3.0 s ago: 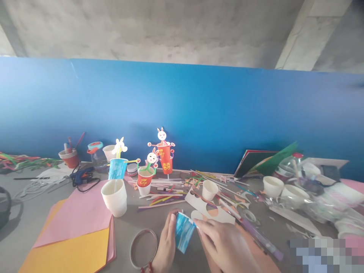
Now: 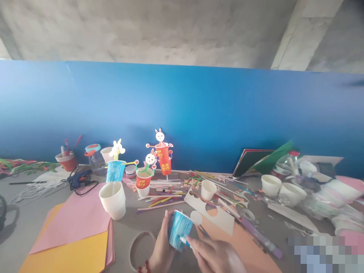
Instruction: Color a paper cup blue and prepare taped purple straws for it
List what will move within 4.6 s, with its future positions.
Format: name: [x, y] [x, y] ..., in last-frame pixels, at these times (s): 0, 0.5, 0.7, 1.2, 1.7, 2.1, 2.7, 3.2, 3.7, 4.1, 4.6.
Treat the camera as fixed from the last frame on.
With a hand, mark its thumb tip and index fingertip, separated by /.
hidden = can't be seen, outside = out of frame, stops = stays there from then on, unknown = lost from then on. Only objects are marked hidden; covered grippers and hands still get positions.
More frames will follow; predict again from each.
white and blue marker: [189, 244] [194, 232] [194, 232] [190, 242] [193, 233] [195, 232] [195, 228] [194, 228] [201, 229] [196, 228] [200, 231]
right hand: [201, 242]/[188, 233] [201, 242]/[188, 229] [201, 244]/[187, 231] [201, 242]/[188, 229] [203, 239]/[189, 225] [204, 239]/[190, 226] [204, 237]/[191, 223] [203, 236]/[190, 222] [212, 236]/[199, 228] [206, 237]/[193, 223] [209, 237]/[197, 225]

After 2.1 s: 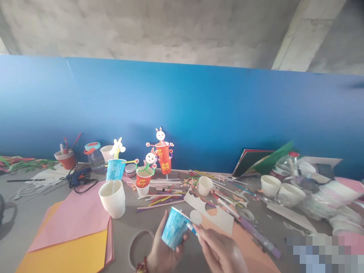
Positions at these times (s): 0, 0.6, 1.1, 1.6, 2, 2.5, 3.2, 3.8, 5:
white and blue marker: [195, 232] [196, 228] [195, 228] [201, 229] [196, 228] [200, 231] [195, 230] [202, 233] [198, 233]
right hand: [204, 239]/[190, 226] [204, 237]/[191, 223] [203, 237]/[190, 222] [212, 236]/[199, 228] [206, 237]/[194, 223] [210, 238]/[197, 226] [205, 236]/[192, 222] [211, 241]/[199, 227] [208, 241]/[195, 226]

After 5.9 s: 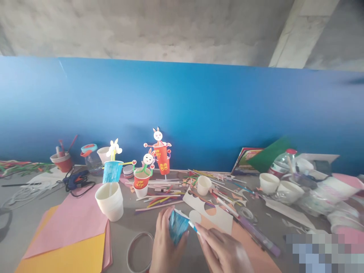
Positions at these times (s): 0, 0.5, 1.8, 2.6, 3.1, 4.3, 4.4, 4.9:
white and blue marker: [196, 231] [197, 229] [191, 242] [193, 241] [193, 241] [195, 233] [199, 223] [195, 226]
left hand: [180, 230]/[174, 209] [177, 230]/[175, 209] [171, 213]/[174, 210] [170, 211]/[175, 210] [175, 217]/[171, 204] [185, 236]/[177, 209] [185, 238]/[177, 208] [183, 239]/[178, 209]
right hand: [208, 239]/[195, 226] [206, 235]/[194, 225] [198, 249]/[188, 241] unknown

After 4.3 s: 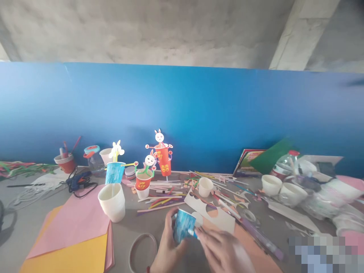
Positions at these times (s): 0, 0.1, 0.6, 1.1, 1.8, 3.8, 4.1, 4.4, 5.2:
blue-colored paper cup: [184, 227] [183, 226] [183, 226] [184, 227] [189, 227] [204, 251] outside stops
white and blue marker: [196, 235] [200, 224] [197, 228] [192, 237] [203, 228] hidden [208, 214] [210, 214] [206, 218]
left hand: [187, 238]/[178, 210] [187, 240]/[178, 210] [185, 241]/[179, 210] [187, 238]/[179, 211] [181, 233]/[183, 212] [177, 230]/[167, 198] [174, 225]/[169, 195] [148, 204]/[170, 198] [168, 230]/[178, 207]

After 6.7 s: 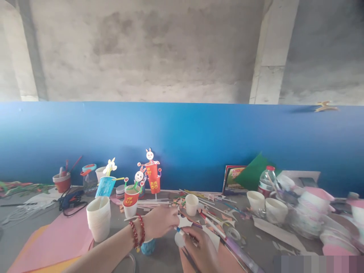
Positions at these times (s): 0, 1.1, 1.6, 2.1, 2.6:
blue-colored paper cup: [148, 246] [148, 246] [148, 246] [148, 246] [140, 233]
white and blue marker: [187, 236] [188, 241] [168, 228] [168, 232] [168, 232]
left hand: [172, 225]/[176, 229] [176, 238]/[174, 242] [161, 216]/[162, 210] [160, 217]/[162, 211] [136, 239]/[149, 212]
right hand: [184, 234]/[179, 234] [183, 237]/[180, 241] [192, 225]/[188, 220] [189, 228]/[185, 232] [184, 233]/[182, 240]

